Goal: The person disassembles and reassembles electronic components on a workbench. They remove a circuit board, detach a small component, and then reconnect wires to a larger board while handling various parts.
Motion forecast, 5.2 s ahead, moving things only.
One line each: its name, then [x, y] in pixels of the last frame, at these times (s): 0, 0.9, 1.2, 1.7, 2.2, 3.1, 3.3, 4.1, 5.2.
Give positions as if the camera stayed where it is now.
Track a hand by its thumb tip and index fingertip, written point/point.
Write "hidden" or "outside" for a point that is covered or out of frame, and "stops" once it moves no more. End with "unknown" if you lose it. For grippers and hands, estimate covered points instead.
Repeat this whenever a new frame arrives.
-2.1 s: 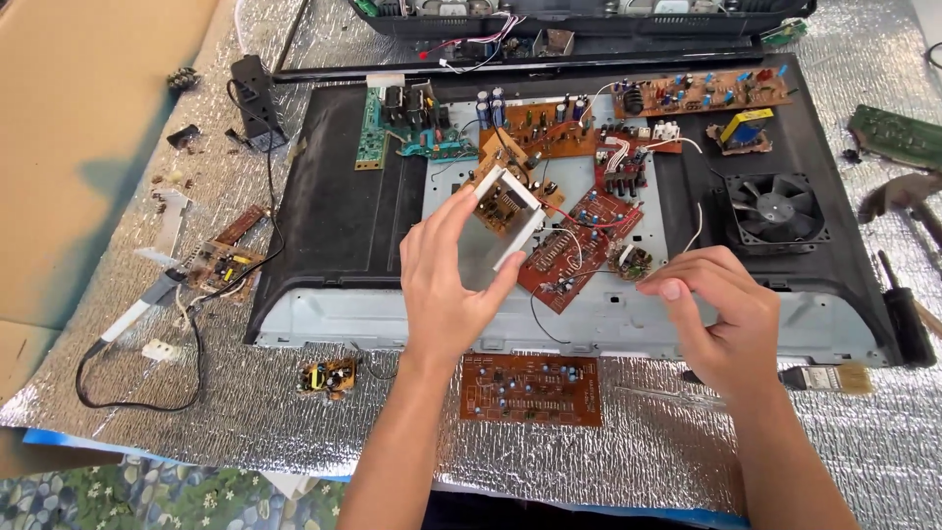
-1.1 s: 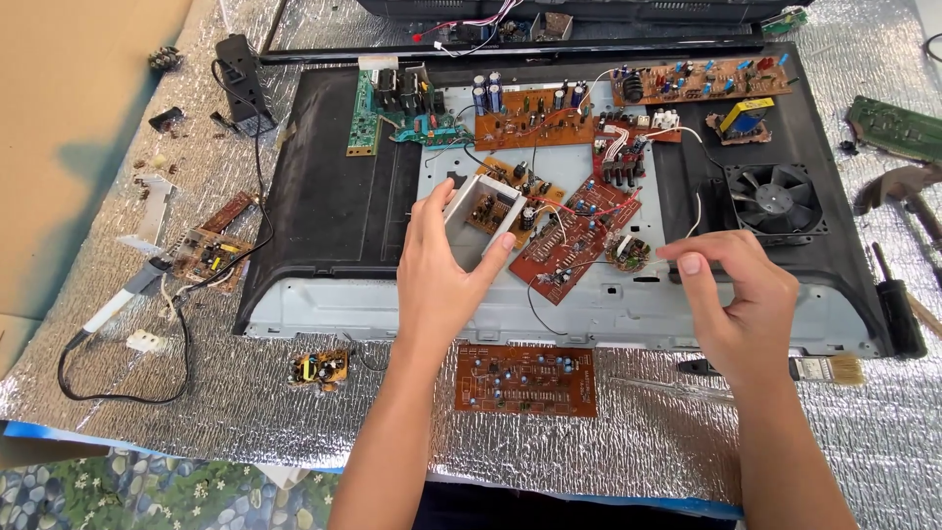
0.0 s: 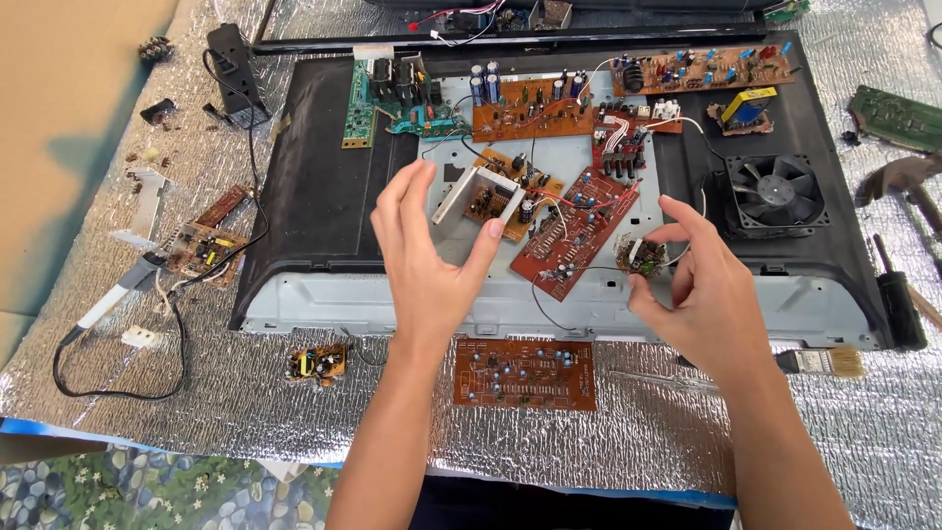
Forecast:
small circuit board with white wire: [642, 256] [615, 265] stops
left hand: [496, 223]/[441, 171] [567, 306]/[558, 269] [568, 303]/[555, 269] [568, 300]/[556, 272] [567, 302]/[557, 272] [563, 297]/[552, 285] [561, 311]/[550, 287] [569, 314]/[555, 292] [574, 312]/[551, 305]
right hand: [638, 286]/[662, 205] [577, 291]/[564, 270] [584, 285]/[580, 284] [583, 289]/[581, 294] [580, 295]/[577, 298] [580, 302]/[579, 290] [585, 299]/[580, 289] [581, 308]/[582, 306] [574, 312]/[572, 308]

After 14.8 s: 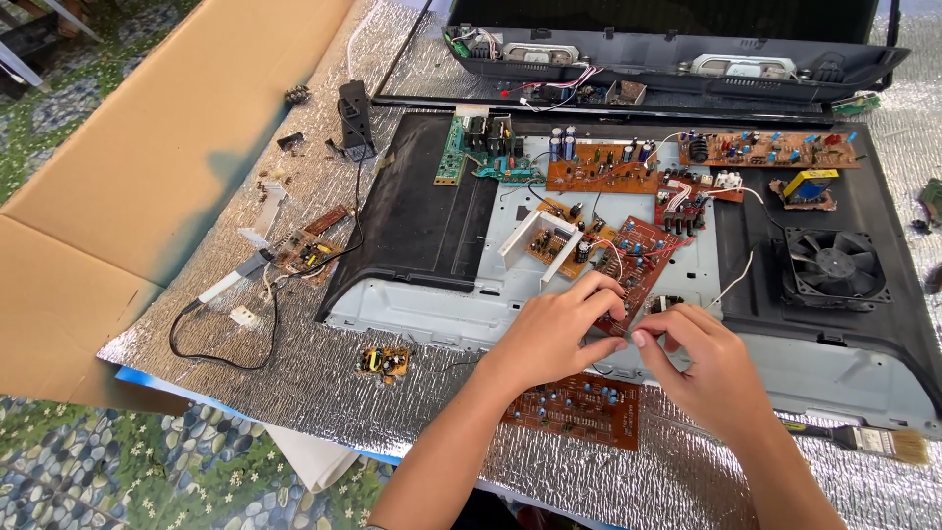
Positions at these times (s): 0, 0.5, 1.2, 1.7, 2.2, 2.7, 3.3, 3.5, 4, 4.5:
right hand: [640, 338]/[637, 338] [641, 340]/[639, 341] [642, 342]/[640, 341] [631, 348]/[634, 342] [635, 341]/[644, 348] [638, 336]/[652, 351] [649, 330]/[650, 334] stops

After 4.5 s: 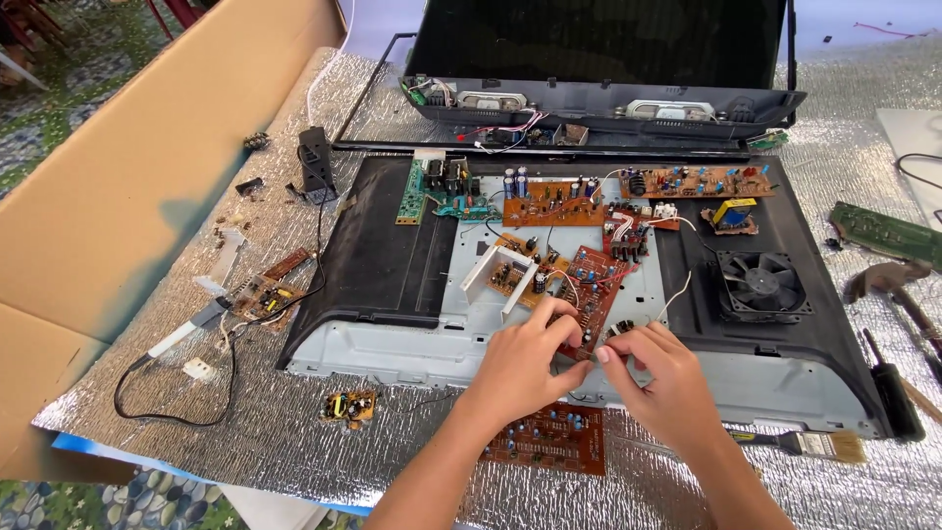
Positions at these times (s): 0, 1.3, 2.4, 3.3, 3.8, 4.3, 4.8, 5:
left hand: [590, 365]/[569, 350] [591, 365]/[578, 349] [597, 365]/[575, 360] [596, 371]/[576, 366] [593, 372]/[582, 358] [595, 372]/[584, 363] [593, 360]/[589, 361] [596, 359]/[593, 357]

